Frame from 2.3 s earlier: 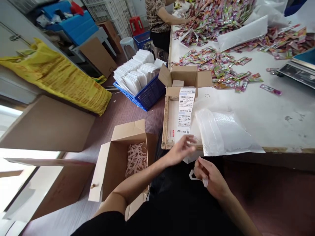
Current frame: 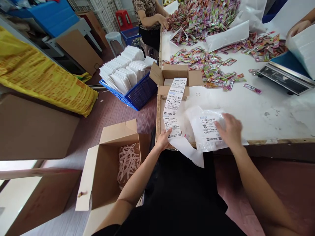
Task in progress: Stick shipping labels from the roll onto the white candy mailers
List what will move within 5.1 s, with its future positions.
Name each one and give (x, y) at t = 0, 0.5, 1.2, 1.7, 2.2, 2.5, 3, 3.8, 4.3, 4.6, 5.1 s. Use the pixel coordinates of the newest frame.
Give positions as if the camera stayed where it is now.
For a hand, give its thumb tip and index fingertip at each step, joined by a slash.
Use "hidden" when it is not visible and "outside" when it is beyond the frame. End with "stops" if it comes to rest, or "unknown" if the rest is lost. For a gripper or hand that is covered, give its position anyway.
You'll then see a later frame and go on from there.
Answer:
white bubble mailer: (304, 49) (304, 49) (304, 49) (304, 49) (281, 110) (262, 110) (236, 135) (241, 137) (236, 135) (236, 133) (234, 135)
strip of shipping labels: (173, 110) (176, 110) (179, 113) (178, 119) (187, 114) stops
left hand: (172, 127)/(176, 127) (175, 128)/(177, 128) (179, 134)/(179, 127) (177, 126)/(184, 130) (165, 120)/(169, 121) (167, 122)/(167, 119) (205, 128)/(203, 127) (205, 138)/(200, 145) (201, 138)/(198, 142) (198, 146)/(195, 144) (201, 143)/(213, 143)

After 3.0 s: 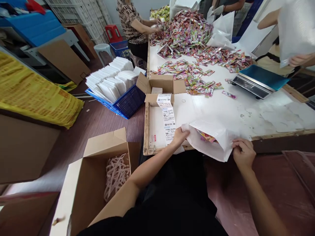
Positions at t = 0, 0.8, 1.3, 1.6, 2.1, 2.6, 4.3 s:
white bubble mailer: (213, 136) (213, 137) (211, 136) (210, 134) (212, 136) (209, 131) (203, 134)
strip of shipping labels: (168, 119) (168, 119) (168, 119) (168, 119) (168, 119) (168, 119) (151, 128)
left hand: (191, 132)/(189, 131) (190, 142)/(186, 148) (187, 142)/(185, 146) (185, 150)/(182, 148) (188, 147)/(198, 146) (190, 131)/(184, 134) (156, 147)/(160, 154)
right hand: (235, 144)/(232, 147) (189, 151)/(189, 150) (213, 160)/(212, 160) unknown

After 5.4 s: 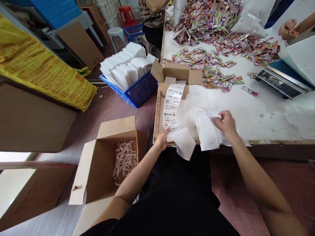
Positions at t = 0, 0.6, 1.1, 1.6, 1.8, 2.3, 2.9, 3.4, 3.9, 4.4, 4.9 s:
strip of shipping labels: (172, 110) (174, 113) stops
left hand: (170, 127)/(173, 126) (172, 129)/(177, 130) (174, 129)/(177, 130) (174, 132)/(178, 131) (175, 132)/(177, 131) (175, 130)/(176, 129) (175, 131)/(177, 130) stops

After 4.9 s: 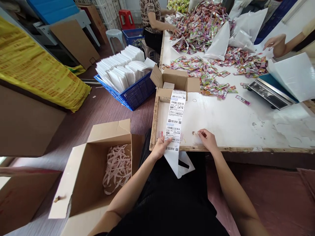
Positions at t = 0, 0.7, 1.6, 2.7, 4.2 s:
white bubble mailer: (295, 77) (295, 77) (295, 77) (295, 77) (252, 118)
right hand: (198, 133)/(198, 134) (198, 133)/(198, 134) (197, 134)/(198, 136) (197, 134)/(197, 136) (229, 115)/(237, 111)

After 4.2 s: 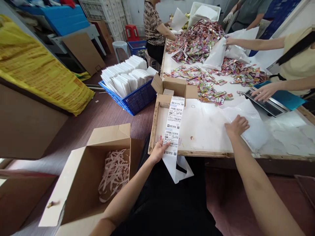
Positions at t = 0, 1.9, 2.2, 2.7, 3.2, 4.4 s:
white bubble mailer: (249, 123) (221, 152) (216, 146) (214, 145) (209, 141) (208, 141)
strip of shipping labels: (173, 126) (176, 122) (176, 122) (176, 122) (177, 124) (172, 119)
printed shipping label: (171, 142) (174, 136) (174, 136) (174, 136) (176, 138) (211, 140)
thin white adhesive liner: hidden (277, 195) (238, 185) (200, 176) (194, 169) hidden
left hand: (172, 142)/(173, 140) (191, 154)/(197, 146) (190, 143)/(183, 150) (196, 133)/(194, 134) (176, 126)/(171, 128) (170, 130)/(171, 131)
right hand: (228, 121)/(235, 117) (243, 181)/(239, 172) (235, 165)/(236, 175) (220, 162)/(221, 172) (186, 168)/(189, 177) (212, 133)/(221, 123)

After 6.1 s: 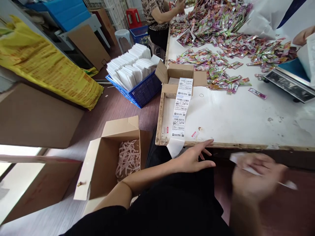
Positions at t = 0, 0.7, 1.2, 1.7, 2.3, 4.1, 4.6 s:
white bubble mailer: (308, 58) (308, 58) (308, 58) (308, 58) (269, 116) (225, 141) (224, 136)
thin white adhesive liner: (261, 173) (119, 154) hidden hidden hidden hidden hidden
left hand: (214, 165)/(216, 147) (128, 154)/(128, 152) (146, 127)/(147, 125) (170, 127)/(171, 125) (169, 125)/(171, 124) (194, 133)/(197, 135) (198, 132)/(191, 139)
right hand: (274, 161)/(245, 159) (204, 136)/(202, 137) (201, 134)/(202, 133) (205, 124)/(209, 122) (277, 122)/(289, 125) (276, 191)/(281, 186) (249, 158)/(244, 163)

